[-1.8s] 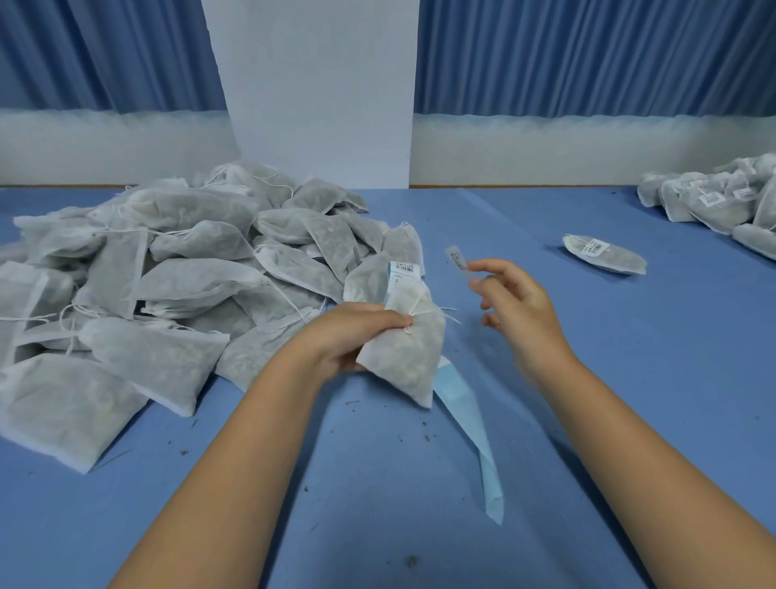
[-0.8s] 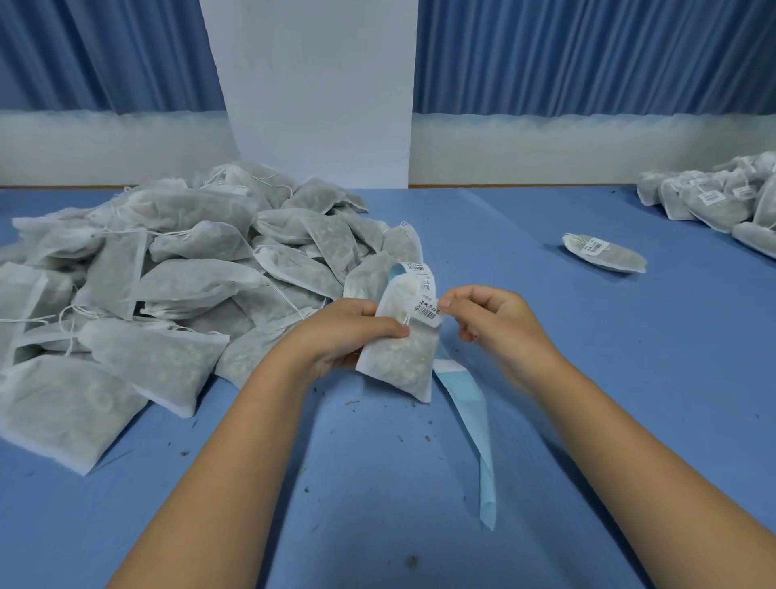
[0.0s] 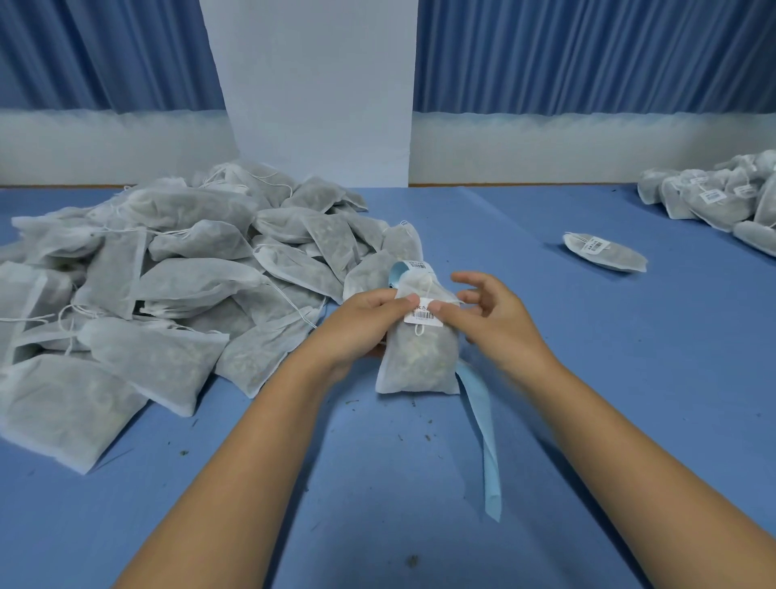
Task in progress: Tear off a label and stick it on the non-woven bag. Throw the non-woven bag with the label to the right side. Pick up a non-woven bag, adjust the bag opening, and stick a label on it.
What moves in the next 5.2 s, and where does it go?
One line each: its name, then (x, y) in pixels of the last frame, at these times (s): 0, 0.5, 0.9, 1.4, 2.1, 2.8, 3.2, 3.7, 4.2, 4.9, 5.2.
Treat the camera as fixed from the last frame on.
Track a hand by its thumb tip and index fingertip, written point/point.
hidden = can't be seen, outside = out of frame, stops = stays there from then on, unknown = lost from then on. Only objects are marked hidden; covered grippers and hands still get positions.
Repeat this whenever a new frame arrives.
white non-woven drawstring bag: (420, 345) (416, 335) (425, 273) (568, 253) (569, 267) stops
white non-woven drawstring bag: (198, 279) (198, 279) (198, 279) (198, 279) (181, 278) (155, 285) (284, 318) (374, 313) (364, 359) (365, 366) (364, 366)
white barcode label: (423, 312) (424, 302) (416, 258) (571, 257) (573, 269) stops
left hand: (418, 298)/(432, 310) (416, 286)/(426, 306) (368, 264)/(393, 302) (291, 295)/(292, 279) (257, 306)/(267, 285) (266, 286)/(275, 283) (393, 306)/(401, 309) (401, 309)/(404, 319) (409, 282)/(424, 284) (410, 302)/(423, 322) (410, 303)/(420, 321)
right hand: (431, 303)/(443, 282) (431, 298)/(432, 294) (451, 283)/(462, 286) (476, 278)/(493, 240) (432, 314)/(417, 312) (421, 325)/(404, 320) (393, 320)/(394, 294) (431, 295)/(430, 301) (425, 312)/(415, 309) (413, 314)/(411, 321) (419, 317)/(420, 327)

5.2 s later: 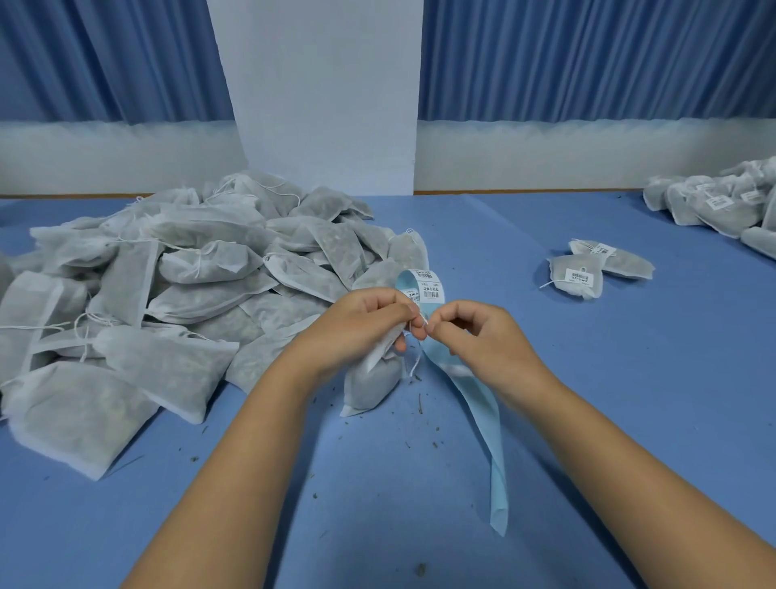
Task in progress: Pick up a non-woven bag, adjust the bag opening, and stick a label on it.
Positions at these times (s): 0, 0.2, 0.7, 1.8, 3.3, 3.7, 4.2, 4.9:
white non-woven drawstring bag: (372, 374) (371, 376) (371, 378) (371, 379) (373, 369) (393, 340) (406, 345) (377, 353)
left hand: (416, 311)/(427, 329) (414, 308)/(424, 325) (414, 316)/(416, 336) (430, 315)/(422, 328) (421, 323)/(404, 314) (383, 265)/(384, 292) (406, 313)/(402, 322) (386, 326)/(384, 327)
right hand: (426, 325)/(427, 334) (426, 329)/(428, 337) (421, 329)/(415, 334) (419, 319)/(417, 321) (475, 282)/(467, 288) (415, 316)/(413, 319) (415, 323)/(415, 326) (434, 315)/(442, 306)

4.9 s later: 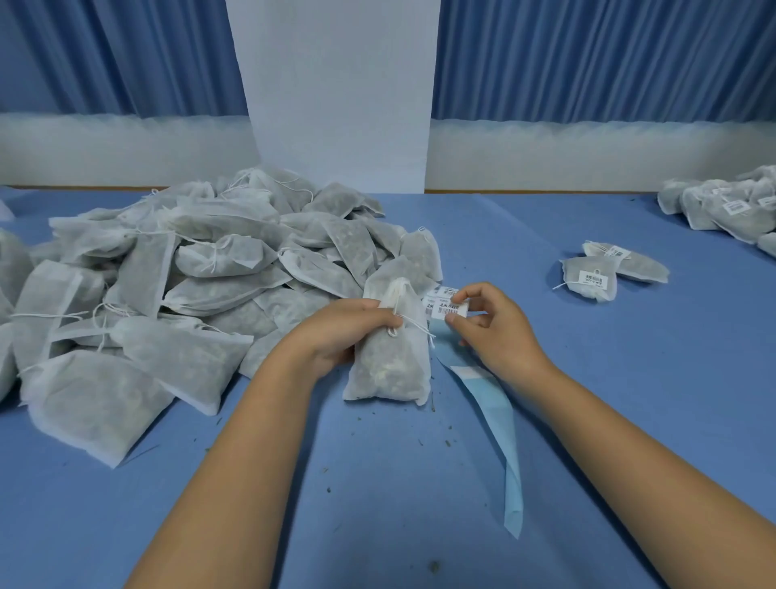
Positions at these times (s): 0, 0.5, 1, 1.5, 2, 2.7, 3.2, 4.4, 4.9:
white non-woven drawstring bag: (392, 350) (406, 377) (416, 372) (413, 365) (413, 376) (409, 384) (407, 384) (443, 375) (449, 362)
label roll with blue backing strip: (469, 372) (473, 377) (477, 382) (474, 383) (468, 386) (469, 389) (466, 389) (496, 419) (496, 419)
white barcode label: (450, 307) (454, 319) (457, 314) (455, 308) (454, 301) (455, 305) (461, 310) (455, 290) (452, 295)
left hand: (400, 323)/(398, 325) (420, 346)/(425, 352) (428, 340)/(440, 338) (428, 336)/(438, 340) (427, 343)/(441, 347) (424, 350)/(443, 341) (421, 351)/(438, 346) (446, 353)/(451, 333) (436, 335)/(444, 336)
right hand: (448, 314)/(456, 305) (446, 337)/(446, 318) (444, 341)/(445, 312) (447, 333)/(447, 310) (451, 326)/(447, 317) (459, 321)/(452, 326) (483, 301)/(476, 309) (471, 287)/(470, 294) (475, 291)/(473, 293)

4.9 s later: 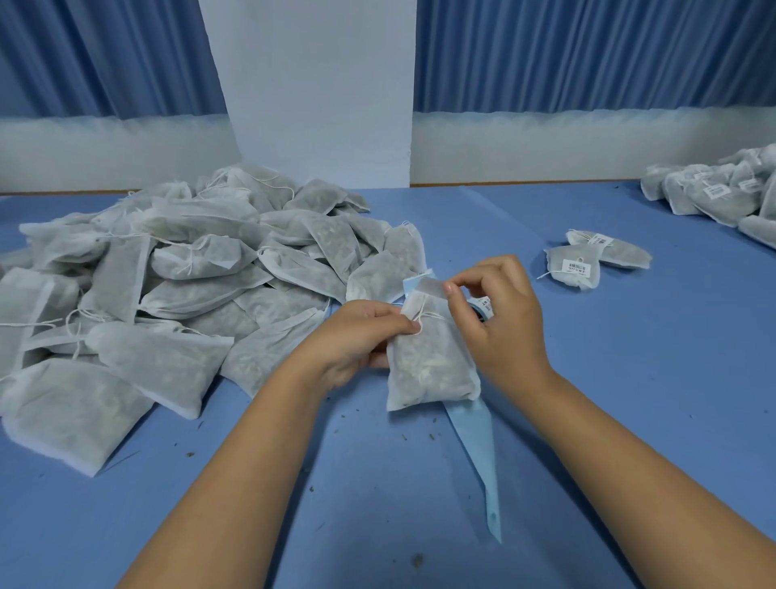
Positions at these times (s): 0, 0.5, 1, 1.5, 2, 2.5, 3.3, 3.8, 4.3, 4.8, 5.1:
white non-woven drawstring bag: (430, 356) (423, 359) (419, 344) (419, 341) (419, 295) (609, 270) stops
white non-woven drawstring bag: (378, 278) (378, 278) (378, 278) (378, 278) (378, 278) (373, 280) (402, 333) (416, 337) (391, 340) (387, 365) (381, 358)
white barcode label: (433, 288) (414, 298) (421, 301) (420, 296) (508, 287) (614, 276) stops
left hand: (417, 329)/(425, 329) (414, 320)/(425, 321) (412, 289)/(426, 301) (409, 283)/(425, 298) (333, 297)/(330, 296) (349, 311)/(369, 289) (405, 305)/(408, 307) (425, 314)/(418, 313) (407, 288)/(426, 281) (426, 317)/(428, 334) (401, 292)/(420, 316)
right hand: (454, 283)/(452, 286) (423, 319)/(422, 313) (430, 297)/(428, 315) (428, 291)/(421, 308) (447, 287)/(452, 287) (433, 316)/(416, 314) (423, 321)/(414, 320) (438, 295)/(433, 296) (427, 316)/(417, 312) (429, 305)/(420, 294) (423, 310)/(425, 307)

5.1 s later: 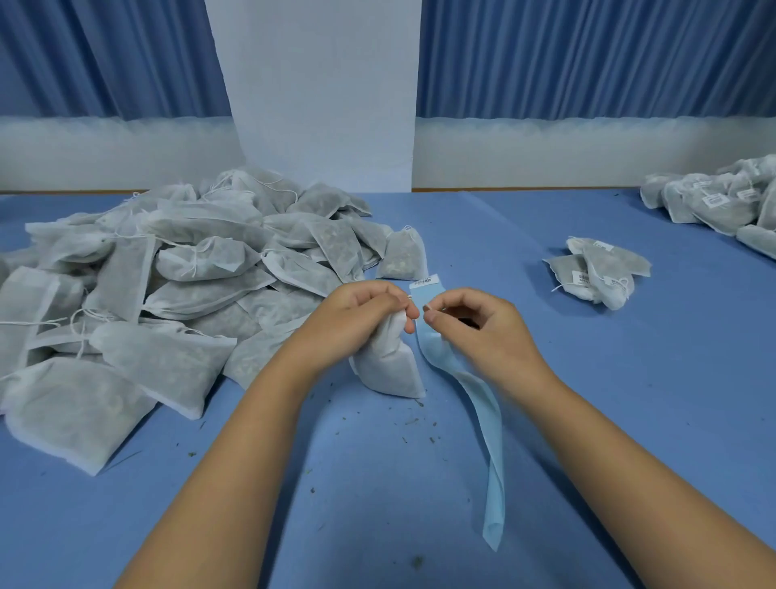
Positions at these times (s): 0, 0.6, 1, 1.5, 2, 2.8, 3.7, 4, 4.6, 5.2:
white non-woven drawstring bag: (388, 361) (389, 363) (391, 365) (391, 367) (390, 367) (389, 366) (397, 379) (401, 383) (388, 355) (390, 341)
left hand: (403, 297)/(422, 320) (407, 302)/(410, 329) (412, 304)/(416, 327) (414, 311)/(418, 325) (414, 310)/(416, 321) (408, 303)/(404, 327) (425, 320)/(415, 342) (425, 327)/(401, 340) (396, 304)/(405, 309) (389, 271)/(377, 297)
right hand: (424, 314)/(427, 311) (425, 321)/(421, 317) (418, 323)/(416, 331) (415, 327)/(423, 331) (413, 326)/(409, 337) (410, 325)/(413, 321) (456, 294)/(447, 303) (458, 298)/(441, 311) (471, 277)/(461, 283) (402, 319)/(400, 325)

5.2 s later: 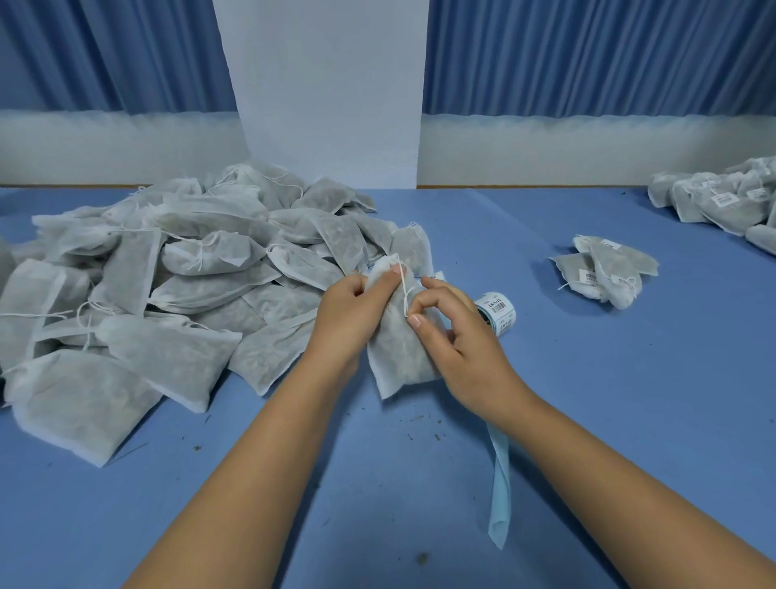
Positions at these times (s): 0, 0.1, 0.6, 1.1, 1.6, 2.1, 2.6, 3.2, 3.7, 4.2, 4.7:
white non-woven drawstring bag: (399, 336) (404, 335) (388, 338) (381, 336) (378, 347) (378, 371) (382, 381) (391, 343) (412, 369) (417, 354) (415, 353)
label roll with blue backing strip: (497, 437) (497, 437) (497, 437) (462, 373) (454, 377) (453, 382) (454, 382) (459, 370) (503, 412) stops
white barcode label: (430, 278) (430, 278) (430, 278) (425, 291) (432, 293) (436, 310) (438, 304) (448, 283) (435, 277) (419, 299) (410, 311)
left hand: (396, 267)/(383, 293) (399, 271)/(403, 288) (389, 307)/(385, 314) (387, 308)/(400, 309) (399, 322)/(402, 326) (402, 338)/(399, 345) (408, 346)/(393, 356) (402, 316)/(399, 321) (425, 345)/(425, 335) (424, 329)/(416, 328) (415, 330)/(420, 319)
right hand: (409, 315)/(406, 321) (414, 314)/(412, 320) (462, 294)/(463, 295) (428, 314)/(445, 306) (436, 317)/(435, 305) (439, 320)/(433, 311) (457, 306)/(452, 316) (474, 282)/(466, 293) (455, 275)/(449, 279) (440, 300)/(431, 302) (439, 304)/(431, 306)

